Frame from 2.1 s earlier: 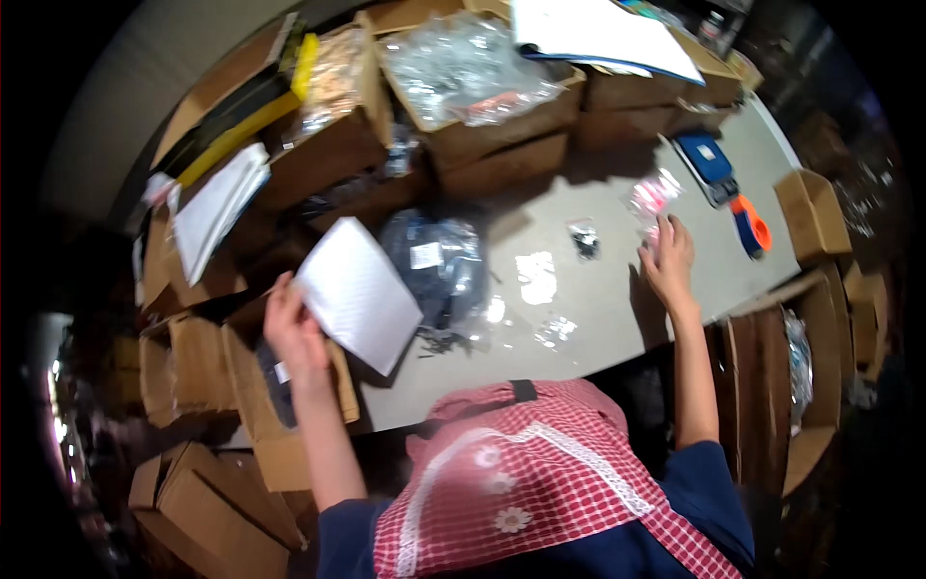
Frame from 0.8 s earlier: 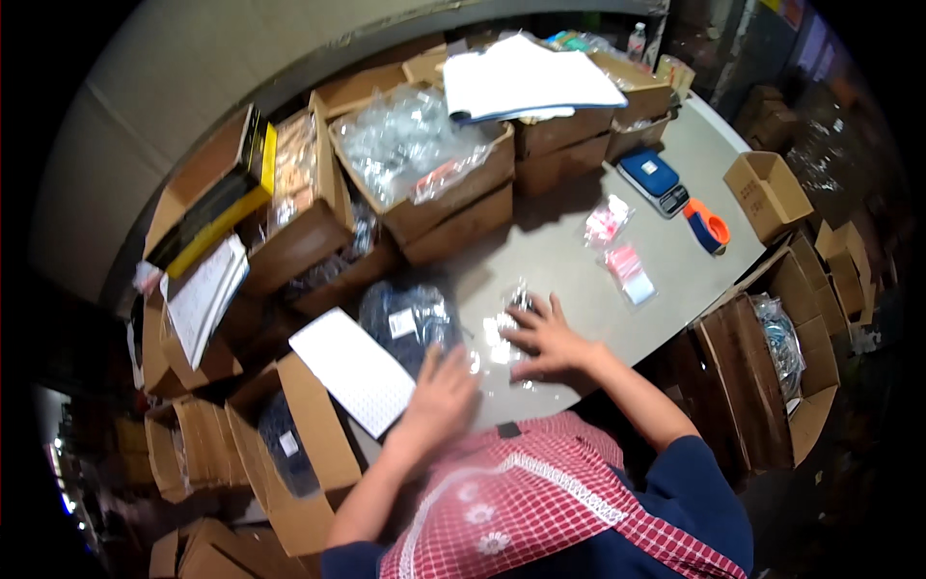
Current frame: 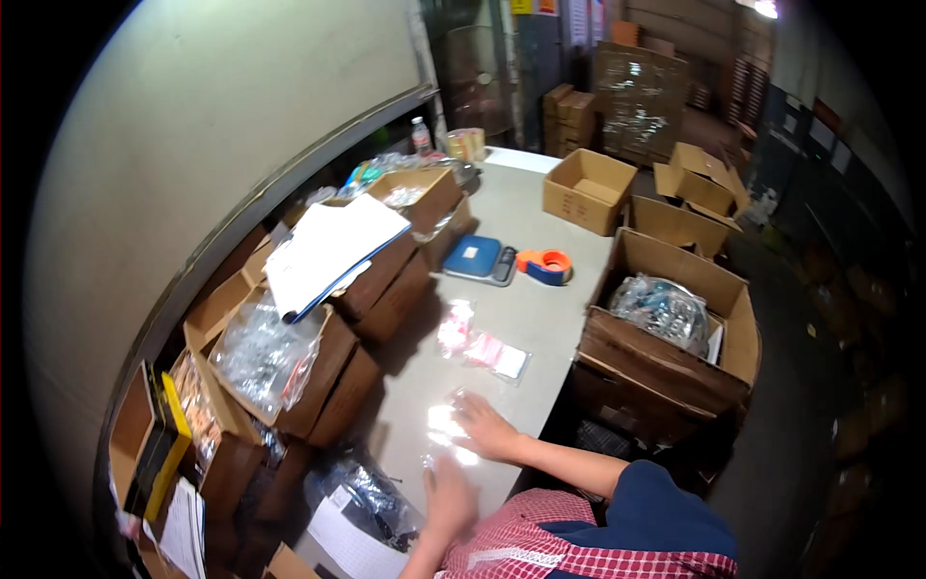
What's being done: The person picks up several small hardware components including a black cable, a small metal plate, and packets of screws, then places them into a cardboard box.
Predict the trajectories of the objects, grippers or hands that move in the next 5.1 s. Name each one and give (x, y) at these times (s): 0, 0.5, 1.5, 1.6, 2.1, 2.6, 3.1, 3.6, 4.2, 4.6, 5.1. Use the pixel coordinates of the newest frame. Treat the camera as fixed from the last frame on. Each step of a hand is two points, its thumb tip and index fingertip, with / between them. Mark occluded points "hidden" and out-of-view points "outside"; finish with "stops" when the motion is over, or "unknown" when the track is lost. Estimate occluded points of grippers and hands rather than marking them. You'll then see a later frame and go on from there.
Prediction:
black and yellow cardboard box: (145, 439) (145, 439) (144, 444) (143, 434) (158, 418) (159, 417) (152, 424) (164, 429) (164, 429) (159, 433) (155, 425)
pink and green paper slips: hidden hidden (150, 440) (154, 440) (164, 424) (166, 419) (160, 407) (179, 429) (181, 431) (182, 445) (153, 454)
dark green pen: hidden hidden (160, 426) (169, 424) (187, 419) (186, 411) (172, 396) (194, 399) (188, 415) hidden hidden
small packet of black screws: (462, 404) (434, 442) hidden hidden hidden hidden hidden hidden hidden hidden hidden
shiny clear hardware packet: (444, 423) (428, 455) (436, 449) stops
left hand: (477, 488)/(453, 461) (478, 482)/(458, 463) (170, 462)/(155, 447) (184, 473)/(173, 458) (197, 492)/(187, 471) (199, 488)/(188, 469) (184, 419)/(173, 421) (201, 431)/(192, 390) (202, 434)/(197, 396) (195, 439)/(191, 413) (188, 462)/(184, 450)
right hand: (456, 440)/(452, 414) (460, 468)/(437, 449) (457, 474)/(439, 448) (457, 472)/(440, 446) (458, 470)/(441, 444) (458, 470)/(441, 444) (457, 471)/(443, 446) (469, 471)/(447, 443) (474, 470)/(453, 445) (471, 475)/(450, 450) (454, 472)/(429, 452)

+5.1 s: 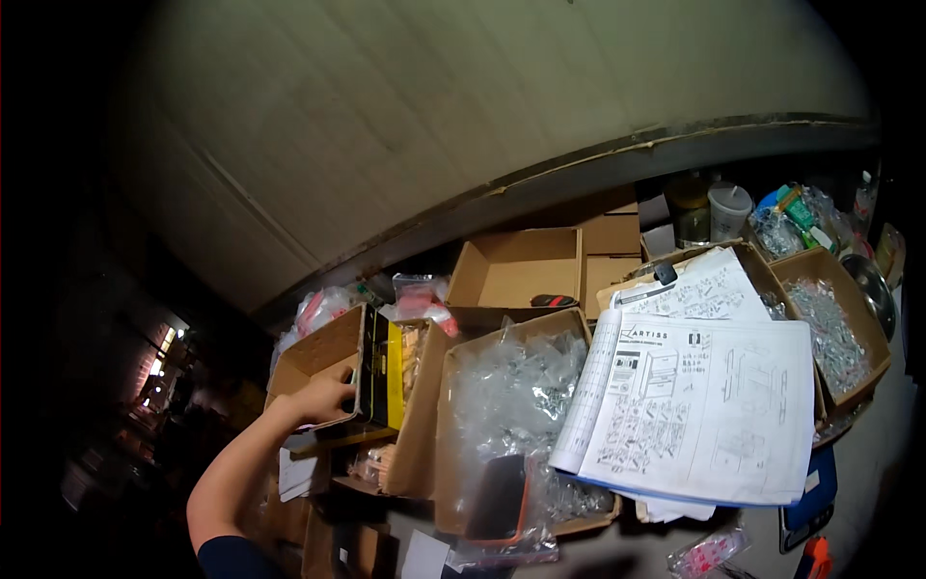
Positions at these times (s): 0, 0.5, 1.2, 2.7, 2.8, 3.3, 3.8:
pink and green paper slips: (319, 390) (272, 387) (509, 276) (522, 268) stops
left hand: (356, 414)/(365, 395) (287, 350)/(293, 311) (492, 258)/(508, 224) (320, 310)/(326, 304) (312, 287)/(323, 277) (310, 390)/(317, 354) (294, 430)/(292, 410)

